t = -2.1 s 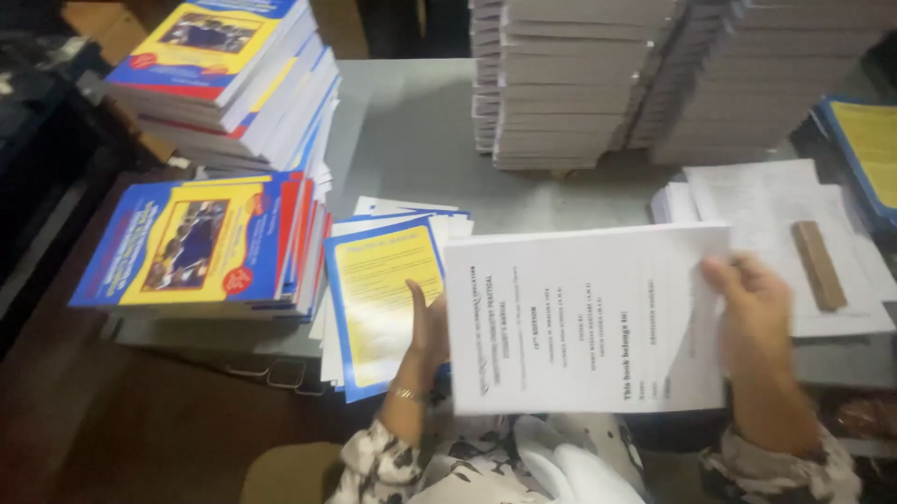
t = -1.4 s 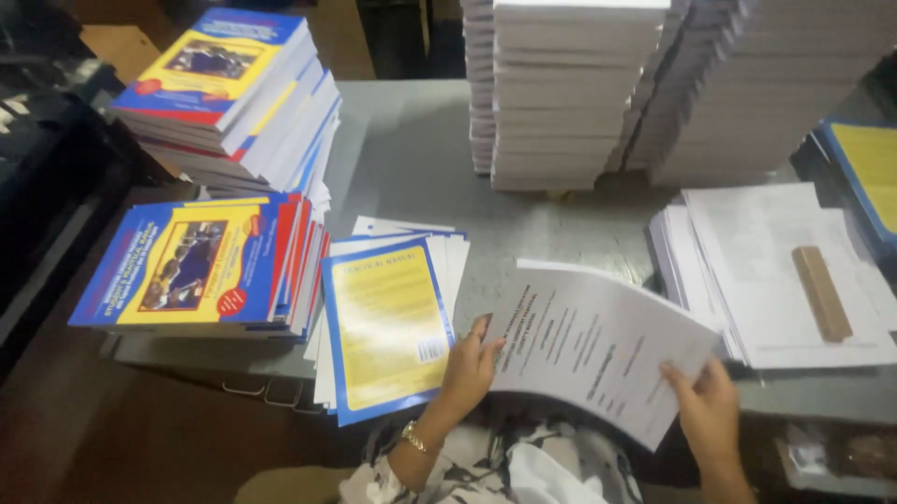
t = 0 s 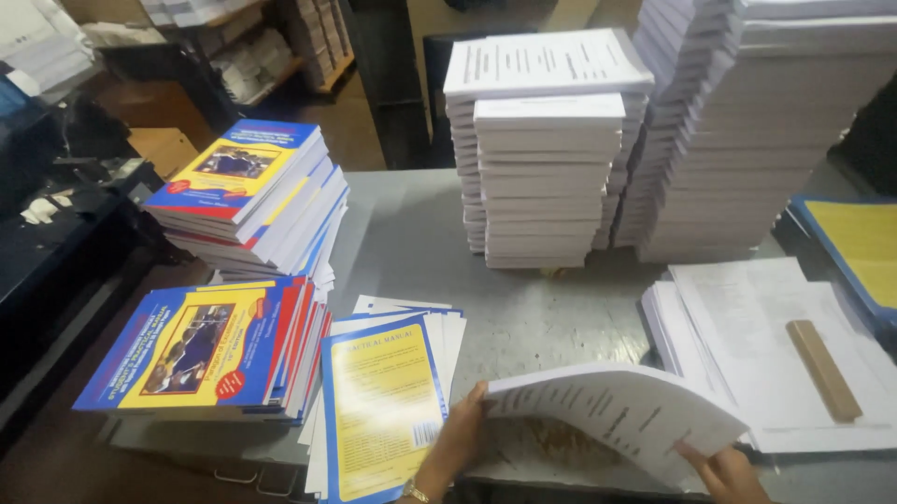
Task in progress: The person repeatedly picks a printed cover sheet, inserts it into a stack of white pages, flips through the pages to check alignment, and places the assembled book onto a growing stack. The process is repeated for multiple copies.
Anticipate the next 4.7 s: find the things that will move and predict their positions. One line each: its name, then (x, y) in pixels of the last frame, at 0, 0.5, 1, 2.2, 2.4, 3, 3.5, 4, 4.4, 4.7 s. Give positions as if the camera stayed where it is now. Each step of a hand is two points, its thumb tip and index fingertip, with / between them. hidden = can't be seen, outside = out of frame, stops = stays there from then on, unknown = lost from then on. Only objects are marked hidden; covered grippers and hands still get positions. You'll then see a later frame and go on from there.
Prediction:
white printed page block: (614, 413) (538, 391) (530, 46) (443, 82) (443, 82) (443, 82) (443, 82) (443, 82) hidden hidden
practical manual book: (182, 347) (182, 347) (182, 347) (182, 347) (182, 347) (182, 347) (315, 412) (555, 391) (565, 385) (567, 386)
left hand: (492, 408)/(496, 393) (416, 367)/(431, 348) (411, 382)/(422, 376) (409, 382)/(419, 375) (381, 391)/(385, 382) (230, 472)/(257, 462) (311, 473)/(280, 450) (505, 410)/(502, 374) (577, 497)/(573, 447) (571, 497)/(569, 454)
right hand: (681, 447)/(684, 430) (662, 436)/(654, 408) (554, 119)/(565, 93) unknown

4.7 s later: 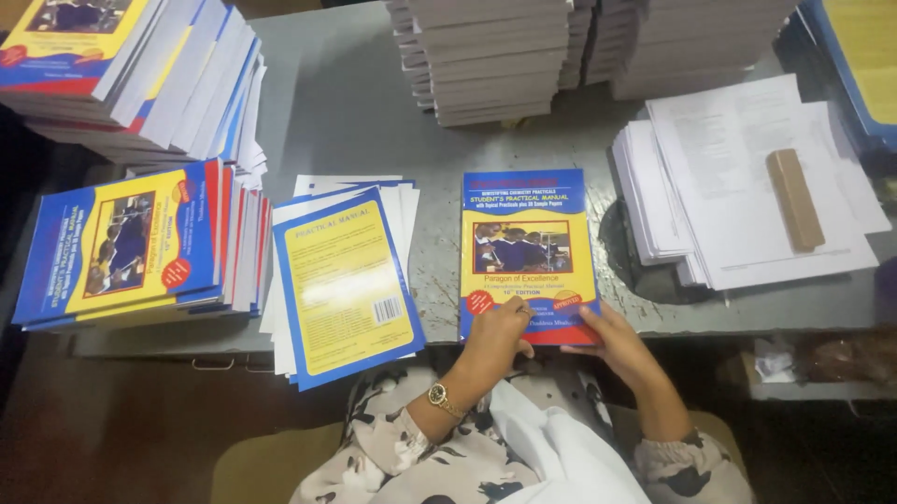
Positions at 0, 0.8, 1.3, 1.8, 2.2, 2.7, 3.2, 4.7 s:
glossy front cover with white inside: hidden (496, 242) (410, 239) (401, 243) (405, 261) (411, 272) (413, 276) (389, 288)
left hand: (531, 357)/(530, 319) (475, 308)/(473, 311) (409, 296)/(344, 284) (367, 259)/(356, 267) (360, 285)/(356, 293) (367, 309)/(366, 321) (370, 314)/(372, 331) (356, 330)/(355, 346)
right hand: (580, 304)/(576, 295) (555, 217)/(577, 188) (468, 205)/(466, 186) stops

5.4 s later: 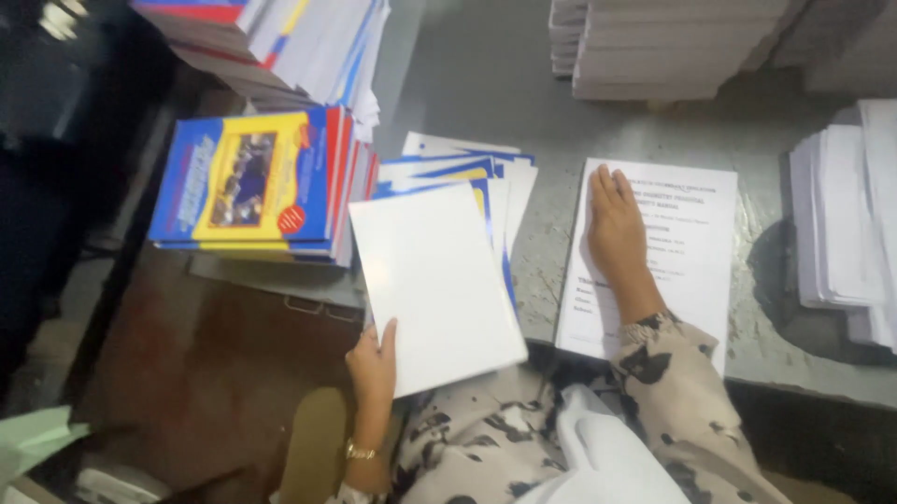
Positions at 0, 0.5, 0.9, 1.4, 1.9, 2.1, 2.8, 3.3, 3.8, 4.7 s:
practical manual book: (650, 263) (648, 279) (653, 278) (697, 283) (637, 268) (614, 262) (612, 260) (611, 258) (600, 269) (658, 266)
yellow and blue back cover: hidden hidden hidden hidden hidden hidden hidden hidden (664, 219) (555, 266)
left hand: (397, 326)/(389, 337) (395, 299)/(367, 287) (439, 318)/(431, 299) (567, 314)/(598, 329) (588, 233)/(570, 200) (579, 225)/(567, 195) (583, 231)/(561, 156) (567, 186)/(553, 145) (614, 242)/(637, 246) (496, 297)/(514, 266)
right hand: (600, 204)/(594, 178) (591, 281)/(592, 220) (628, 358)/(602, 323) (800, 311)/(785, 300) (695, 361)/(731, 343) (667, 360)/(693, 344) (663, 359)/(651, 328) (661, 364)/(651, 332) (655, 347)/(671, 320) (622, 363)/(603, 350)

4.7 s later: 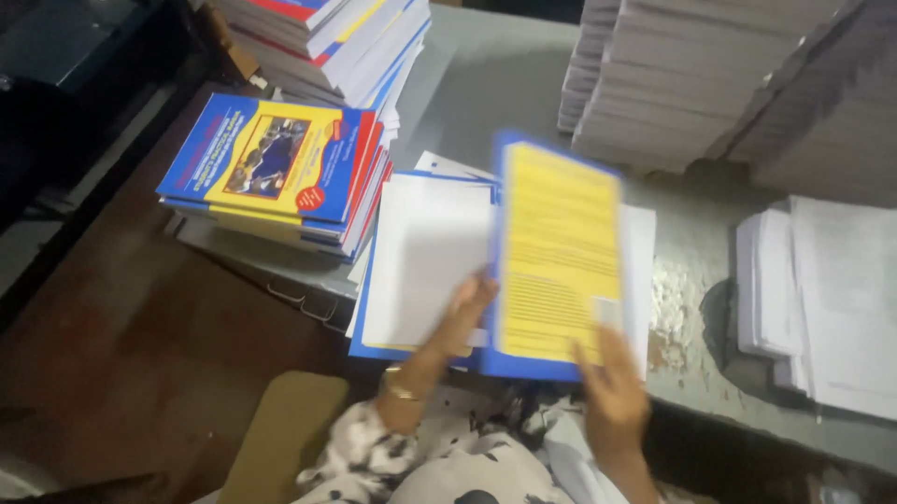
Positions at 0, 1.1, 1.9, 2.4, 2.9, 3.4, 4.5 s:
practical manual book: (635, 280) (670, 339) (658, 332) (655, 304) (619, 298) (624, 232) outside
yellow and blue back cover: (556, 259) (434, 256) stops
left hand: (496, 283)/(512, 264) (502, 262)/(508, 248) (558, 299)/(556, 276) (545, 283)/(552, 262) (522, 297)/(526, 279) (467, 251)/(483, 230) (476, 259)/(485, 257)
right hand: (592, 362)/(580, 344) (785, 379)/(770, 371) (751, 372)/(755, 376) (717, 345)/(725, 334) (724, 389)/(690, 335) (652, 314)/(663, 278) outside

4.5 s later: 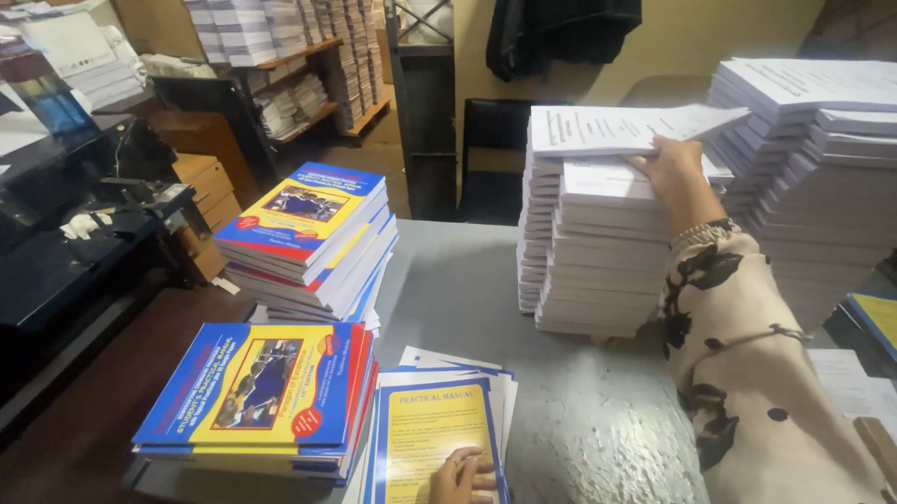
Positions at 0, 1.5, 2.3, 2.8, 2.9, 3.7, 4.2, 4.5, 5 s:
practical manual book: (255, 384) (260, 386) (272, 386) (329, 426) (352, 455) (647, 461) (636, 471) (635, 471) (644, 472)
left hand: (477, 460)/(484, 454) (325, 443)/(320, 417) (336, 426)/(334, 425) outside outside (592, 450)/(578, 433) outside outside outside
right hand: (660, 139)/(658, 133) outside (421, 443)/(404, 451) (403, 471)/(397, 446) outside/(426, 486) outside outside outside outside

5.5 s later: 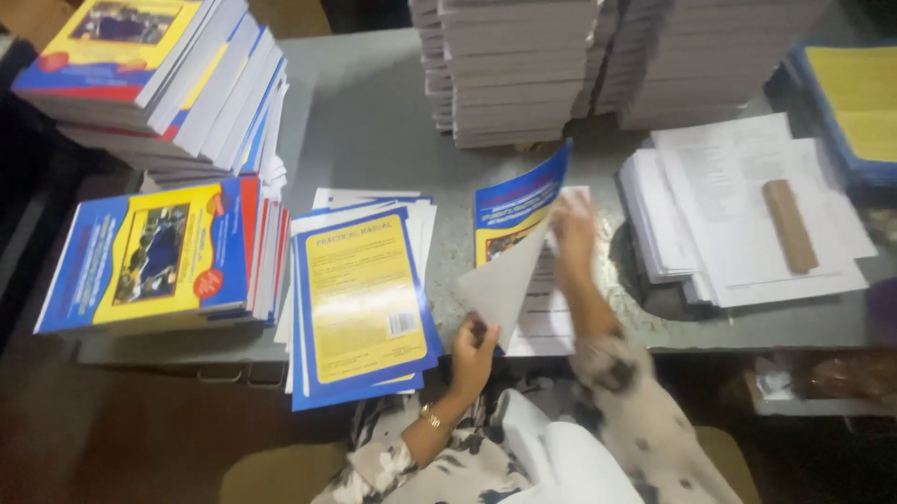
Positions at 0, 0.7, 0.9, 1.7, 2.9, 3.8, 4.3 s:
practical manual book: (547, 280) (544, 270) (542, 269) (542, 265) (543, 276) (510, 264) (510, 258)
glossy front cover with white inside: (516, 249) (414, 273) (410, 288) (369, 276) (358, 267) stops
left hand: (495, 324)/(487, 320) (349, 303)/(328, 299) (373, 330)/(350, 327) (328, 342)/(300, 329) (462, 280)/(437, 263) (480, 229)/(459, 184) (461, 190)/(465, 181)
right hand: (569, 216)/(575, 199) (483, 230)/(481, 212) (484, 229)/(480, 211) (501, 320)/(483, 261) (632, 334)/(660, 303) (529, 358)/(534, 314) (523, 356)/(531, 313)

